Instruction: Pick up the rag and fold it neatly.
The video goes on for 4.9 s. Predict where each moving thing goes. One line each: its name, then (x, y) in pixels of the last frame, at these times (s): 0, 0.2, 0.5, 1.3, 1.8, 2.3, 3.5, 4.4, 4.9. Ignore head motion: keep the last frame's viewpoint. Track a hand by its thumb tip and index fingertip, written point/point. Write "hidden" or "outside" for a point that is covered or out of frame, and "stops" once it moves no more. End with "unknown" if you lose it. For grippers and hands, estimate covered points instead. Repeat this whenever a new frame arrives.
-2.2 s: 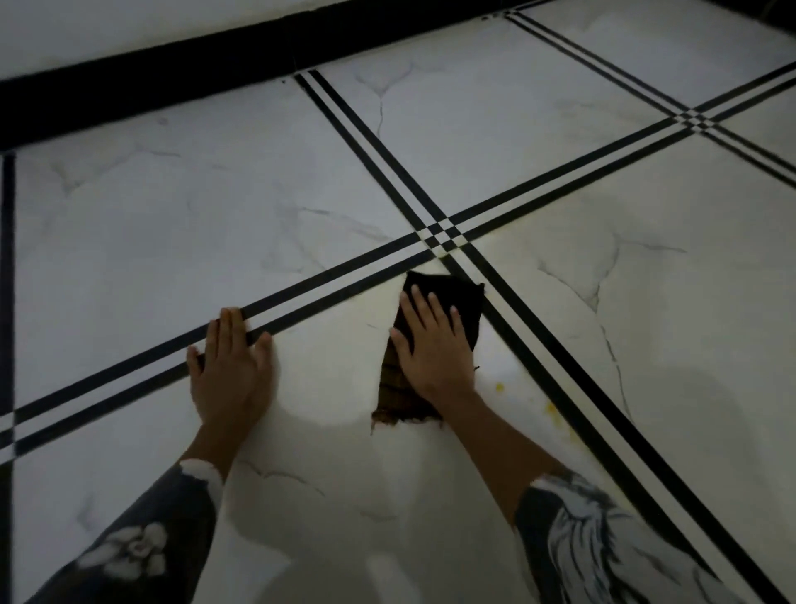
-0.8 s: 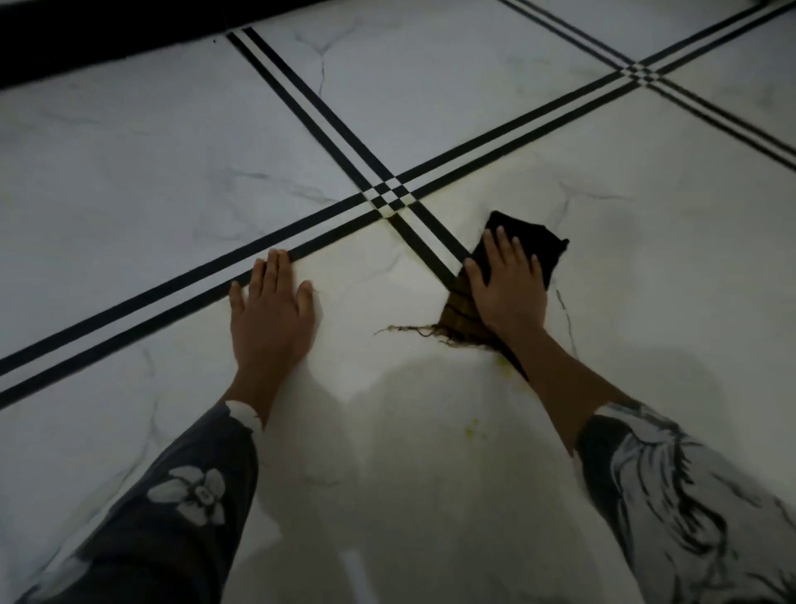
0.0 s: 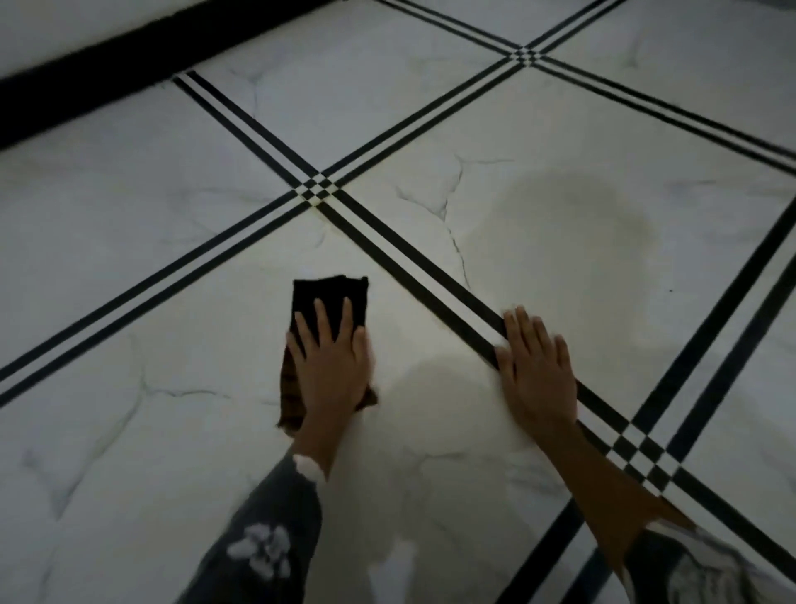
dark brown plaid rag: (327, 351) (373, 352) (328, 427) (410, 363) (268, 333) (342, 425) hidden hidden hidden
left hand: (361, 331)/(342, 306) (408, 347)/(406, 310) (370, 403)/(348, 380) (452, 357)/(443, 319) (298, 319)/(282, 291) (357, 394)/(363, 387) unknown
right hand: (504, 348)/(517, 309) (504, 349)/(516, 309) (527, 382)/(543, 341) (518, 363)/(537, 325) (379, 350)/(403, 312) (402, 381)/(417, 358) unknown

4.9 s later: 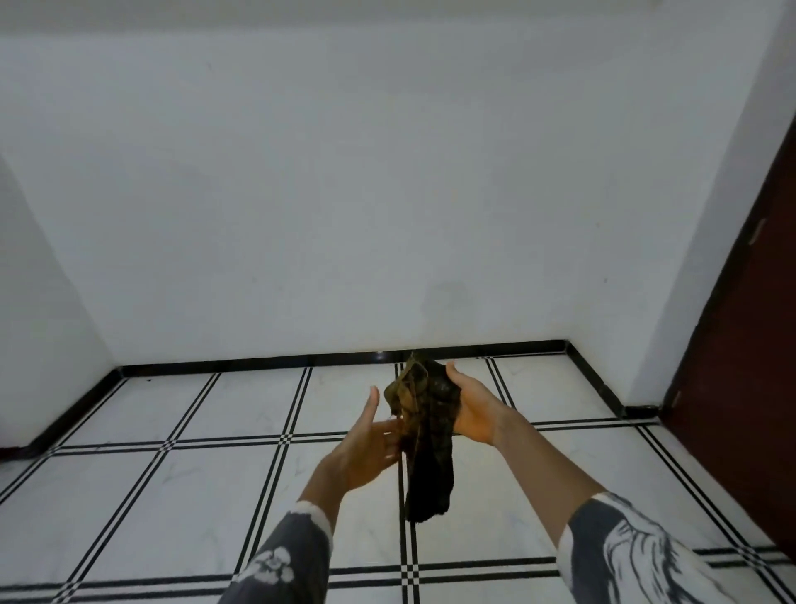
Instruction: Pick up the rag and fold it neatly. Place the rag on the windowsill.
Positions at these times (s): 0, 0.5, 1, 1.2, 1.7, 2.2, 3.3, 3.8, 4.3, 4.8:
dark brown plaid rag: (427, 433) (434, 444) (431, 427) (431, 441) (430, 419) (430, 439) (432, 459) (425, 435) (427, 420) (548, 479)
left hand: (382, 392)/(418, 426) (422, 401)/(420, 432) (387, 386)/(388, 382) (376, 388)/(379, 379) (384, 402)/(383, 393) (376, 397)/(370, 397) (394, 430)/(396, 435) (388, 426)/(382, 404) (382, 389)/(387, 398) (541, 444)/(536, 437)
right hand: (445, 362)/(416, 382) (463, 362)/(449, 385) (469, 431)/(469, 410) (471, 413)/(480, 411) (468, 390)/(467, 377) (472, 395)/(472, 387) (467, 442)/(469, 438) (467, 435)/(470, 407) (478, 389)/(470, 404) (598, 478)/(580, 487)

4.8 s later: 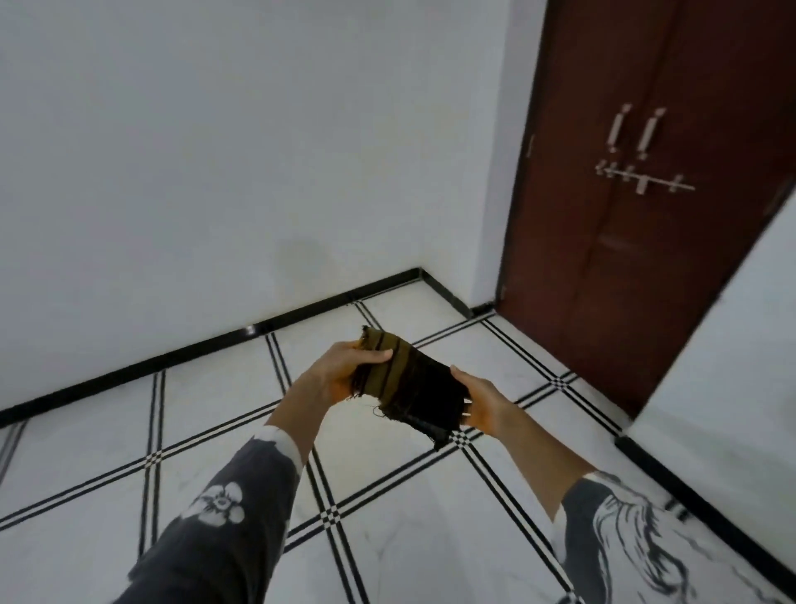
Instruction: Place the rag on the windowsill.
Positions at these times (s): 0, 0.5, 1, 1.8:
dark brown plaid rag: (410, 384) outside outside outside
left hand: (396, 357)/(394, 352) outside outside outside
right hand: (448, 368)/(438, 381) outside outside outside

